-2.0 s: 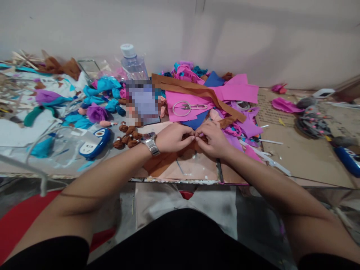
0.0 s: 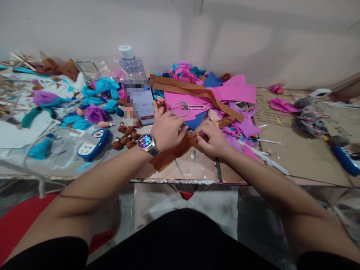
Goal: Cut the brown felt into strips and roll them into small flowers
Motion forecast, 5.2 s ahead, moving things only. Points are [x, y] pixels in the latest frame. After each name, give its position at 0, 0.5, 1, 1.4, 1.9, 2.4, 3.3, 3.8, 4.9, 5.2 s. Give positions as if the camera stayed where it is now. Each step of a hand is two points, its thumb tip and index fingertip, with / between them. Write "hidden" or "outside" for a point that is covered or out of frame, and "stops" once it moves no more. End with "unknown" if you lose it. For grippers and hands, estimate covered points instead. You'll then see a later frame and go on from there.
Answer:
brown felt strip: [174, 152] [174, 152] [173, 155] [173, 156] [174, 156] [174, 155] [185, 143] [185, 141] [182, 151] [180, 152]
left hand: [187, 127]/[184, 127] [189, 128]/[184, 129] [195, 137]/[192, 139] [193, 138]/[192, 139] [192, 138]/[191, 139] [185, 137]/[187, 139] [184, 134]/[185, 134] [179, 128]/[181, 129] [193, 138]/[190, 141] [192, 138]/[188, 143]

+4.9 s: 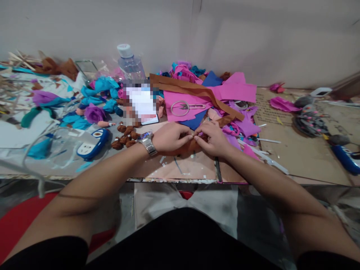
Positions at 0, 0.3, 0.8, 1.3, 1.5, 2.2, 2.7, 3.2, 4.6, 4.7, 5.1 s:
brown felt strip: [181, 151] [180, 151] [179, 151] [176, 152] stops
left hand: [193, 137]/[190, 141] [192, 137]/[188, 142] [191, 138]/[186, 142] [189, 138]/[185, 143] [187, 139]/[185, 142] [192, 135]/[186, 142] [186, 139]/[186, 143] [184, 139]/[185, 144] [192, 135]/[191, 142] stops

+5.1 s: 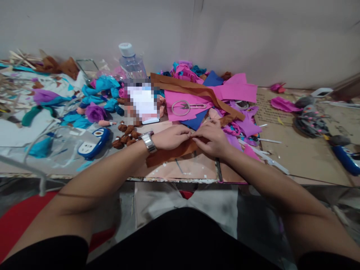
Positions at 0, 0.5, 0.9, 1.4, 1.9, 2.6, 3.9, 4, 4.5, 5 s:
brown felt strip: [175, 152] [174, 152] [174, 152] [173, 152] [173, 153] [173, 154] [183, 150] [183, 149] [179, 150] [175, 150]

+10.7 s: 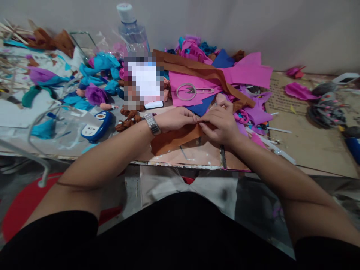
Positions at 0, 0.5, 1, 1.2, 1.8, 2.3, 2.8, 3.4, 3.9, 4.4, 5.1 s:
brown felt strip: [177, 137] [178, 136] [186, 135] [190, 134] [193, 131] [195, 130] [196, 126] [196, 123] [196, 133] [194, 136] [192, 135]
left hand: [201, 123]/[194, 127] [200, 123]/[195, 128] [198, 122]/[193, 127] [199, 122]/[195, 126] [199, 122]/[196, 124] [198, 121]/[197, 123] [190, 117]/[192, 118] [181, 110]/[185, 111] [197, 126]/[196, 127] [197, 127]/[195, 127] [197, 124]/[196, 126]
right hand: [201, 123]/[197, 122] [200, 122]/[198, 122] [200, 122]/[200, 122] [200, 122]/[200, 122] [202, 122]/[202, 123] [204, 122]/[205, 122] [208, 119]/[210, 120] [211, 116]/[213, 118] [203, 124]/[203, 125] stops

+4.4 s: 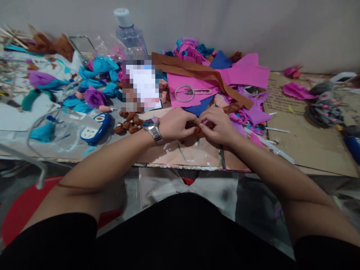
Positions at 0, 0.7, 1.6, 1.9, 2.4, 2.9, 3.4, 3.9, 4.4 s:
brown felt strip: [193, 137] [191, 136] [187, 135] [185, 136] stops

